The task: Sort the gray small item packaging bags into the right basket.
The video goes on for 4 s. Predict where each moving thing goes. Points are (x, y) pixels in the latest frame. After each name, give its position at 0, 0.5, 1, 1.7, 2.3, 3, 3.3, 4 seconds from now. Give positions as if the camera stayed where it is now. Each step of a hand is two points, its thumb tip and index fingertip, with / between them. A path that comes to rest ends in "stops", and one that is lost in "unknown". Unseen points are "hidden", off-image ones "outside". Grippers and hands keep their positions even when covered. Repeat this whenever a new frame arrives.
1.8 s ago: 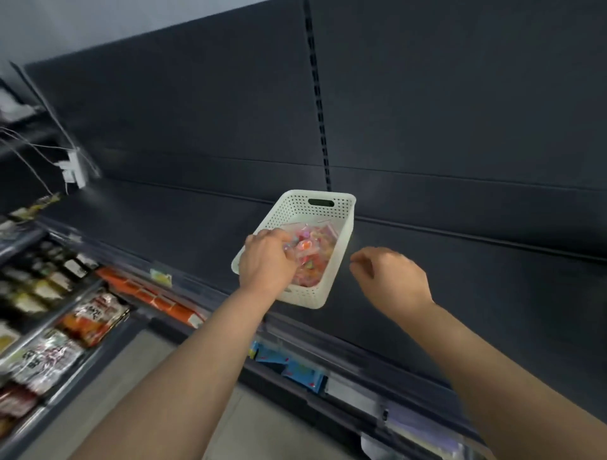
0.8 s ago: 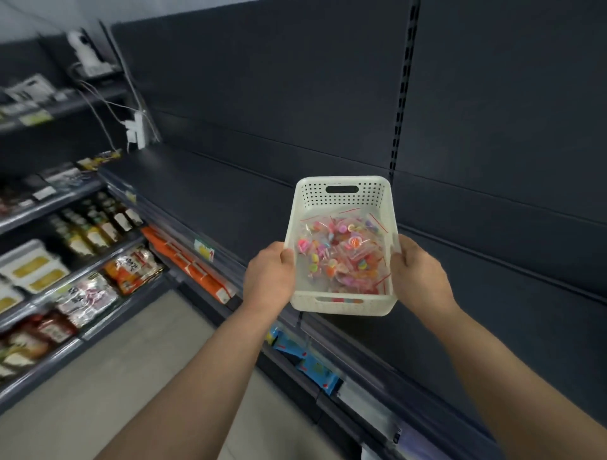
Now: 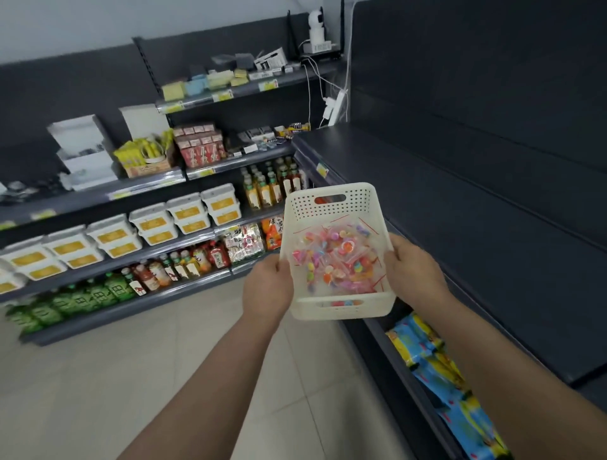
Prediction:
white perforated plastic basket: (336, 251) (297, 181) (299, 132) (319, 123) (324, 119) stops
small clear bag of red and blue buttons: hidden hidden hidden hidden hidden (342, 119) (357, 128) (368, 142)
left hand: (282, 256)/(292, 269) (260, 184)/(269, 192) (273, 132)/(276, 141) (305, 120)/(305, 126) (322, 111)/(326, 108) (342, 112)/(340, 114) (359, 121)/(358, 123) (367, 135)/(369, 138)
right hand: (390, 247)/(377, 243) (330, 177)/(323, 177) (322, 128)/(317, 130) (328, 121)/(327, 126) (331, 119)/(332, 129) (345, 115)/(342, 118) (356, 124)/(356, 125) (372, 136)/(371, 134)

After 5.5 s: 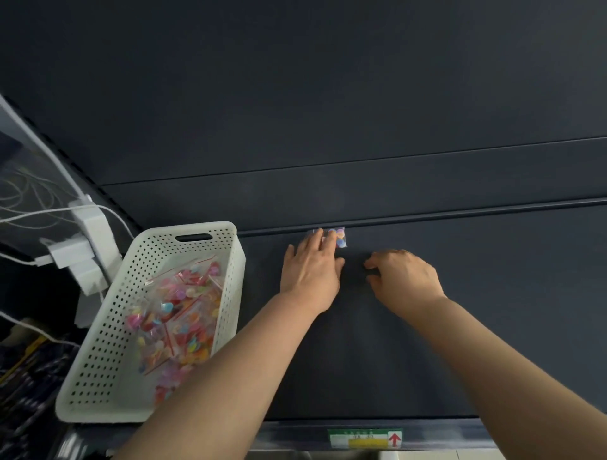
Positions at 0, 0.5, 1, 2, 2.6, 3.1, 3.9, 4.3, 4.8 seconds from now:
small clear bag of multicolored buttons: hidden hidden hidden (314, 283) (346, 280) (330, 248) stops
left hand: (339, 257)/(330, 227) (166, 286)/(172, 279) (199, 310)/(188, 308) (312, 277)/(313, 282) (330, 275)/(335, 278) (319, 247)/(310, 245) (189, 267)/(194, 270) (205, 272)/(207, 288) (255, 262)/(259, 271)
right hand: (373, 268)/(368, 263) (267, 281)/(255, 276) (246, 292)/(233, 283) (325, 277)/(320, 279) (360, 280)/(362, 268) (345, 247)/(357, 226) (280, 271)/(268, 271) (270, 288)/(259, 285) (270, 276)/(273, 272)

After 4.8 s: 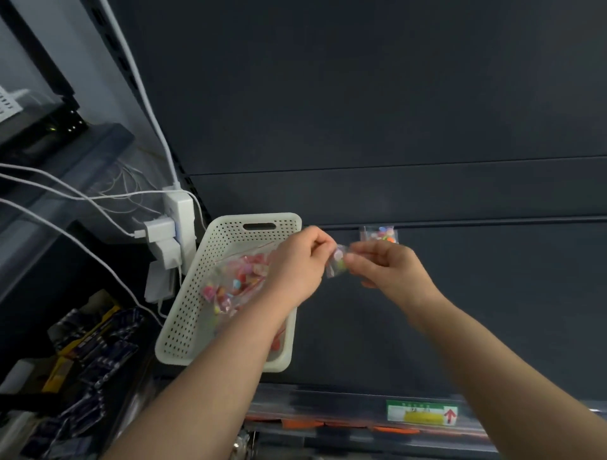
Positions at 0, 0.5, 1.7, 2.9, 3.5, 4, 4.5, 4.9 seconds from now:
small clear bag of green and mixed buttons: (338, 261) (392, 272) (386, 257) (382, 251) stops
small clear bag of pink, white and teal buttons: hidden hidden hidden hidden hidden (258, 287) (339, 266) (391, 270)
left hand: (328, 243)/(334, 250) (376, 248)/(384, 257) (374, 247)/(364, 241) (266, 280)/(266, 276) (271, 312)/(263, 302) (253, 271)/(249, 263) (328, 256)/(331, 261) (375, 266)/(373, 264)
right hand: (347, 253)/(346, 252) (398, 272)/(398, 268) (396, 252)/(409, 237) (317, 271)/(308, 264) (315, 271)/(302, 264) (310, 275)/(300, 272) (347, 265)/(349, 269) (400, 269)/(405, 261)

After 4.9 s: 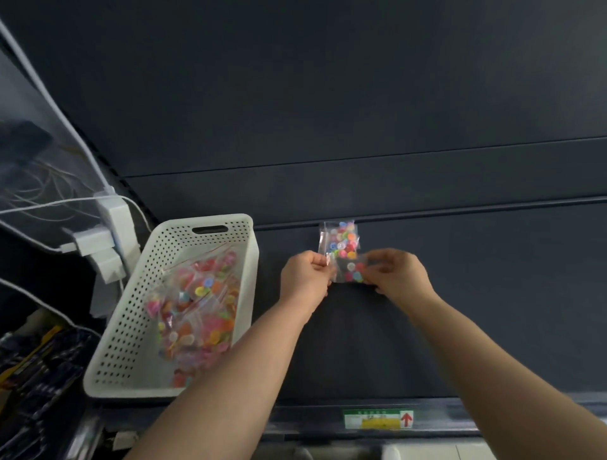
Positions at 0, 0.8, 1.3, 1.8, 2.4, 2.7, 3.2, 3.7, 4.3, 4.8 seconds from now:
small clear bag of orange and pink buttons: hidden hidden hidden hidden (313, 281) (348, 279) (343, 269) (348, 270) stops
left hand: (332, 266)/(330, 264) (321, 253)/(322, 260) (251, 242)/(254, 245) (204, 292)/(203, 293) (297, 271)/(301, 275) (335, 270)/(330, 269) (322, 252)/(309, 245) (186, 296)/(190, 293) (211, 278)/(207, 280) (289, 266)/(294, 270)
right hand: (356, 268)/(362, 259) (364, 253)/(360, 260) (331, 249)/(320, 249) (264, 283)/(250, 273) (327, 284)/(325, 282) (356, 277)/(365, 267) (363, 263)/(364, 255) (280, 279)/(271, 276) (276, 281)/(265, 273) (325, 257)/(316, 271)

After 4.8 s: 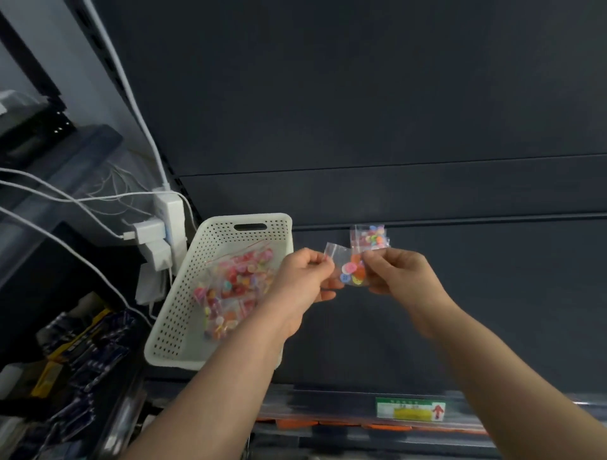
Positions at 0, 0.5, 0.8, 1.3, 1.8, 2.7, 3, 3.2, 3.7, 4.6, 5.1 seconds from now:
small clear bag of orange, pink and blue buttons: (347, 266) (382, 267) (387, 274) (384, 283) (382, 277) (380, 282) stops
small clear bag of pink and purple buttons: hidden hidden hidden hidden hidden hidden (246, 287) (274, 269) (377, 307) (383, 287) (380, 294)
left hand: (330, 260)/(334, 264) (358, 260)/(362, 261) (365, 264)/(368, 263) (363, 279)/(365, 281) (358, 259)/(345, 253) (247, 351)/(251, 334) (246, 270)/(247, 286) (266, 252)/(273, 266) (368, 282)/(367, 294) (370, 281)/(360, 280) (347, 264)/(348, 266)
right hand: (365, 252)/(355, 265) (382, 281)/(391, 273) (394, 272)/(393, 277) (395, 279)/(401, 269) (392, 269)/(399, 256) (286, 278)/(284, 271) (300, 282)/(290, 280) (307, 280)/(306, 261) (387, 298)/(382, 286) (390, 278)/(406, 262) (384, 277)/(377, 267)

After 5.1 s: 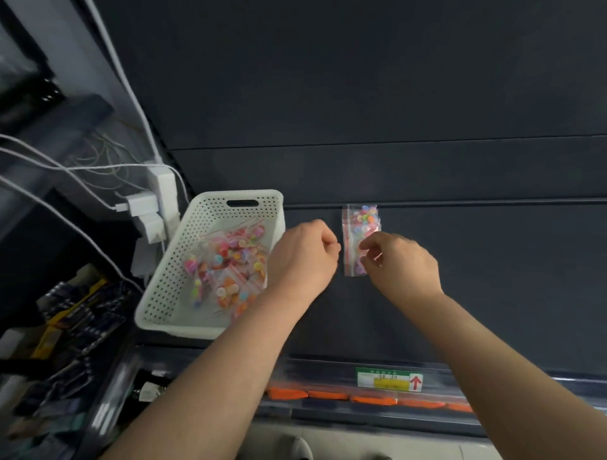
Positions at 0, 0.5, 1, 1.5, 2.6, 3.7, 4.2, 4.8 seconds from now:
small clear bag of yellow and orange buttons: hidden hidden (223, 260) (324, 261) (370, 283) (368, 279) stops
left hand: (332, 239)/(333, 241) (227, 274)/(228, 264) (210, 233)/(220, 240) (315, 235)/(319, 236) (348, 269)/(346, 265) (249, 293)/(240, 292) (241, 287)/(238, 288) (321, 269)/(326, 259)
right hand: (368, 254)/(362, 244) (278, 269)/(266, 253) (284, 267)/(277, 256) (334, 265)/(333, 263) (378, 276)/(388, 265) (275, 264)/(271, 258) (276, 269)/(267, 263) (348, 255)/(338, 264)

